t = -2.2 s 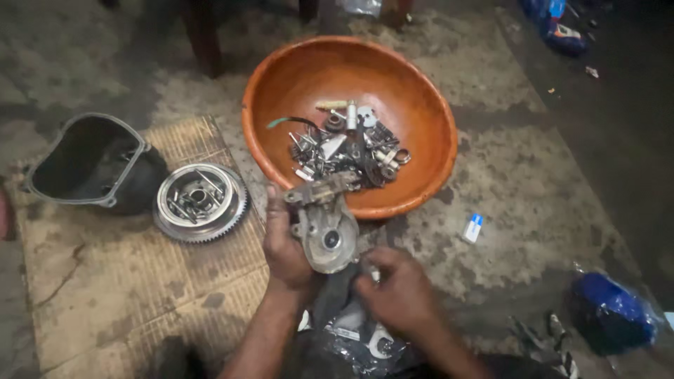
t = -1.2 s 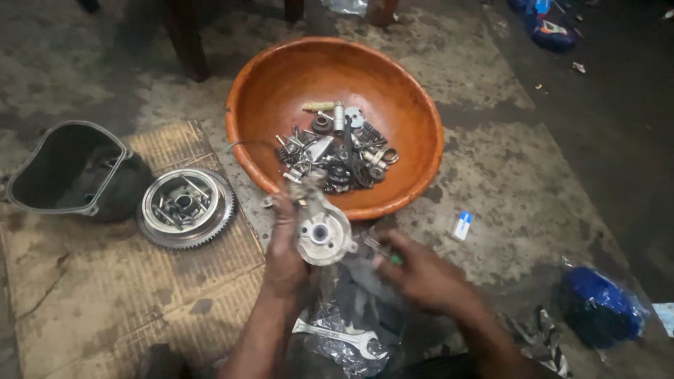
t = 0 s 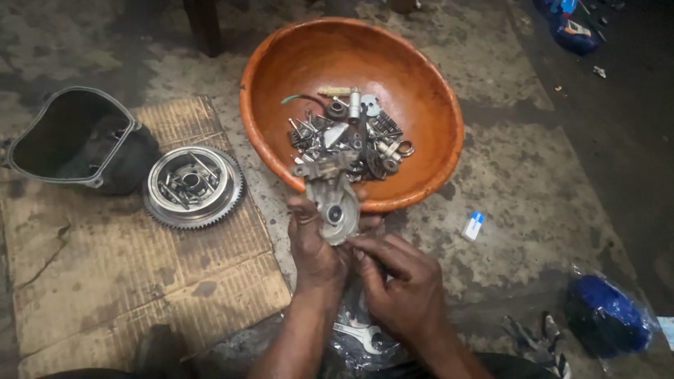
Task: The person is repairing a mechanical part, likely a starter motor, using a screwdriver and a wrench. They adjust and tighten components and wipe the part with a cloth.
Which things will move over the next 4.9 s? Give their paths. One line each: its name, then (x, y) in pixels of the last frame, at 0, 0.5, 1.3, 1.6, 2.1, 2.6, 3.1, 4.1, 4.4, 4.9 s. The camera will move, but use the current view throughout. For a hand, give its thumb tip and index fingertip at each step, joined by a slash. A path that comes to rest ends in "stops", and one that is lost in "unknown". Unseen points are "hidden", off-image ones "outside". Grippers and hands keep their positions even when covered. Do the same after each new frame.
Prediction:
grey metal motor housing with wire: (333, 203) (351, 212) (357, 213) (359, 214) (357, 217) (365, 221) (367, 222) (371, 226) (376, 231) (367, 227)
dark grey cloth: (356, 290) (354, 293) (356, 296) (355, 297) (353, 298) (353, 297) (354, 297) (366, 297) (381, 291) (364, 298)
left hand: (289, 202)/(338, 181) (273, 183)/(363, 182) (284, 179)/(368, 185) (286, 175)/(375, 186) (283, 183)/(366, 189) (294, 178)/(374, 192) (297, 186)/(373, 196) (322, 198)/(357, 205) (350, 203)/(385, 208) (341, 211)/(371, 205)
right hand: (366, 257)/(355, 236) (366, 268)/(356, 251) (361, 267)/(353, 252) (363, 267)/(352, 252) (364, 269)/(355, 254) (362, 267)/(355, 256) (363, 268)/(355, 252) (384, 237)/(376, 221) (398, 228)/(390, 211) (382, 238)/(369, 218)

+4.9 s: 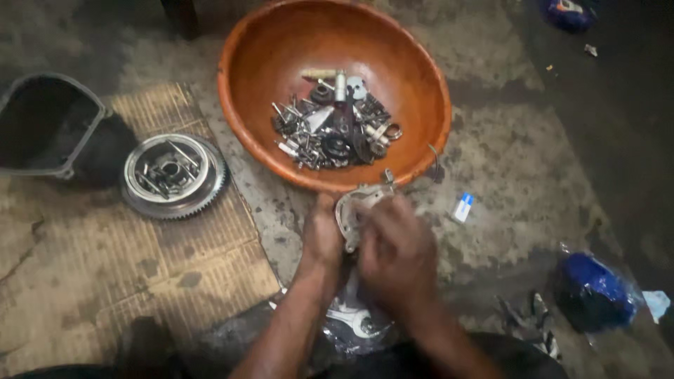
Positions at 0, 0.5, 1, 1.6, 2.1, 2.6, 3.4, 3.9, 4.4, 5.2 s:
grey metal motor housing with wire: (356, 211) (361, 205) (358, 206) (331, 196) (328, 191) (332, 188) (336, 189) (332, 189) (324, 187) (332, 187)
dark grey cloth: (352, 282) (358, 270) (379, 260) (349, 260) (345, 254) (346, 259) stops
left hand: (328, 195)/(360, 188) (328, 199)/(352, 196) (329, 187)/(358, 170) (293, 179)/(329, 157) (285, 173)/(325, 151) (290, 171)/(324, 150) (297, 172)/(329, 146) (293, 171)/(321, 146) (281, 170)/(314, 143) (289, 170)/(323, 146)
right hand: (369, 221)/(356, 200) (372, 216)/(363, 200) (408, 216)/(399, 195) (370, 243)/(356, 221) (361, 244)/(353, 229) (363, 236)/(353, 219) (366, 236)/(357, 222) (366, 234)/(357, 219) (373, 240)/(368, 226) (367, 237)/(361, 225)

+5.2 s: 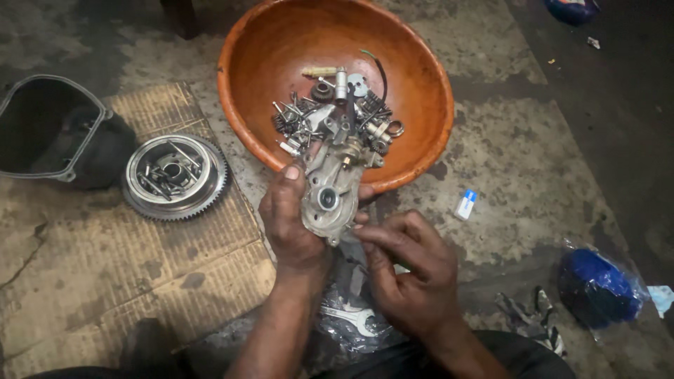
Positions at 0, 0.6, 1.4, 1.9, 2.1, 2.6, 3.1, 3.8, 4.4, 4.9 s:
grey metal motor housing with wire: (333, 188) (329, 190) (332, 189) (331, 191) (333, 191) (346, 190) (318, 192) (311, 182) (324, 198) (374, 202)
green-handled screwdriver: hidden hidden hidden hidden hidden (382, 244) (427, 211) (386, 239) (408, 222) (463, 181)
dark grey cloth: (352, 263) (352, 259) (351, 260) (349, 262) (348, 265) (358, 267) (364, 214) (364, 241) (363, 255) (394, 248)
left hand: (288, 172)/(323, 146) (282, 172)/(322, 146) (287, 170)/(324, 147) (287, 176)/(328, 150) (288, 169)/(338, 154) (329, 181)/(336, 158) (274, 170)/(309, 156) (256, 173)/(304, 149) (290, 198)/(339, 167) (414, 238)/(379, 176)
right hand: (370, 239)/(363, 228) (370, 235)/(360, 221) (366, 240)/(355, 223) (375, 235)/(359, 218) (379, 227)/(365, 213) (380, 263)/(380, 241) (382, 233)/(369, 216) (387, 265)/(379, 220) (428, 206)/(409, 200) (446, 184)/(496, 145)

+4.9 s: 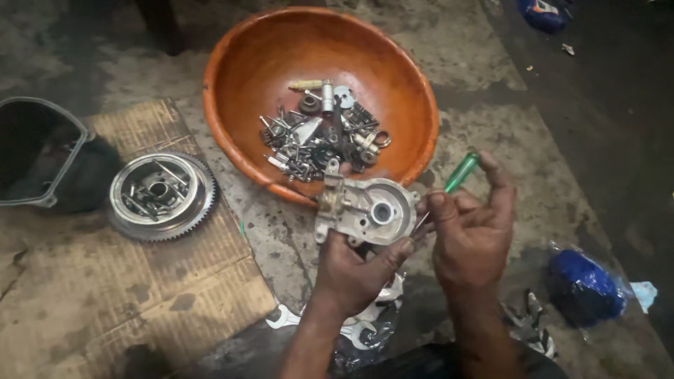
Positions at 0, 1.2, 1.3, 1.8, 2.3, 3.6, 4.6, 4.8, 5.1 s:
grey metal motor housing with wire: (364, 211) (347, 213) (347, 212) (343, 210) (341, 212) (358, 226) (364, 226) (354, 225) (365, 222)
green-handled screwdriver: (451, 186) (461, 213) (461, 212) (451, 213) (446, 221) (434, 234) (431, 238) (420, 244) (424, 247)
dark grey cloth: (385, 256) hidden hidden hidden hidden hidden hidden hidden (333, 222)
left hand: (406, 245)/(368, 184) (392, 249)/(363, 175) (389, 251)/(358, 178) (388, 243)/(354, 170) (396, 227)/(379, 191) (405, 228)/(383, 189) (406, 235)/(400, 209) (402, 238)/(392, 201) (397, 273)/(392, 264)
right hand: (434, 190)/(482, 150) (434, 215)/(506, 179) (435, 212)/(503, 174) (426, 213)/(490, 178) (420, 221)/(481, 189) (404, 234)/(459, 215) (402, 240)/(456, 223) (391, 243)/(444, 230) (394, 246)/(455, 239)

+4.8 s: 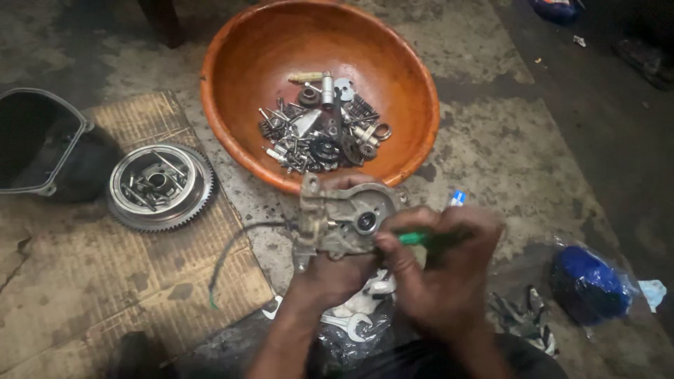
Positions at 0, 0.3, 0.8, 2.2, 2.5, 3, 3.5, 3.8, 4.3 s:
grey metal motor housing with wire: (348, 220) (361, 218) (369, 236) (379, 251) (373, 249) (384, 261) (382, 257) stops
green-handled screwdriver: (413, 239) (416, 242) (424, 238) (429, 224) (420, 231) (442, 212) (438, 216) (432, 221) (430, 219)
dark grey cloth: hidden (329, 218) (327, 229) (326, 231) hidden hidden hidden hidden hidden
left hand: (396, 233)/(386, 196) (393, 269)/(388, 260) (385, 291)/(405, 265) (349, 202)/(396, 219) (339, 197)/(388, 214) (355, 210)/(398, 217) (354, 204)/(406, 222) (352, 205)/(397, 218) (356, 205)/(396, 217)
right hand: (384, 238)/(437, 225) (386, 241)/(447, 234) (398, 241)/(457, 232) (406, 225)/(446, 206) (392, 237)/(432, 217) (420, 212)/(458, 199) (417, 216)/(464, 201) (412, 221)/(458, 209) (408, 222)/(455, 208)

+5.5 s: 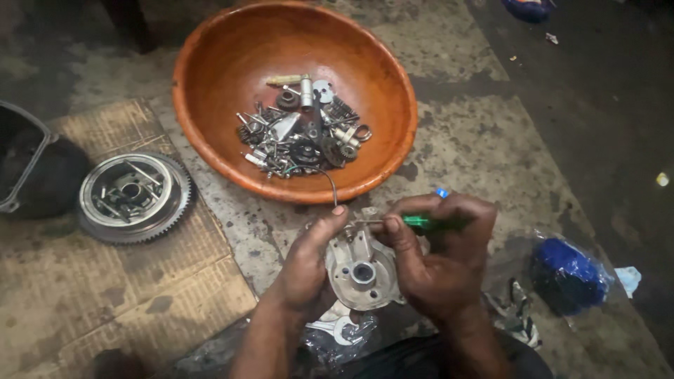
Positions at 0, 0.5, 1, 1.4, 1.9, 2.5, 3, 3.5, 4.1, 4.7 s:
green-handled screwdriver: (415, 221) (410, 225) (414, 226) (406, 226) (400, 227) (407, 221) (423, 224) (406, 234) (391, 242) (396, 238)
left hand: (340, 212)/(380, 226) (336, 213)/(372, 219) (331, 215)/(365, 216) (333, 213)/(366, 219) (331, 211)/(366, 217) (324, 201)/(370, 209) (303, 201)/(358, 193) (307, 200)/(364, 195) (317, 205)/(375, 210) (320, 203)/(375, 207)
right hand: (392, 222)/(437, 209) (386, 225)/(431, 215) (391, 224)/(438, 214) (385, 227)/(429, 216) (379, 226)/(422, 217) (387, 222)/(431, 209) (403, 223)/(450, 212) (388, 234)/(431, 232) (372, 246)/(408, 246) (376, 243)/(380, 249)

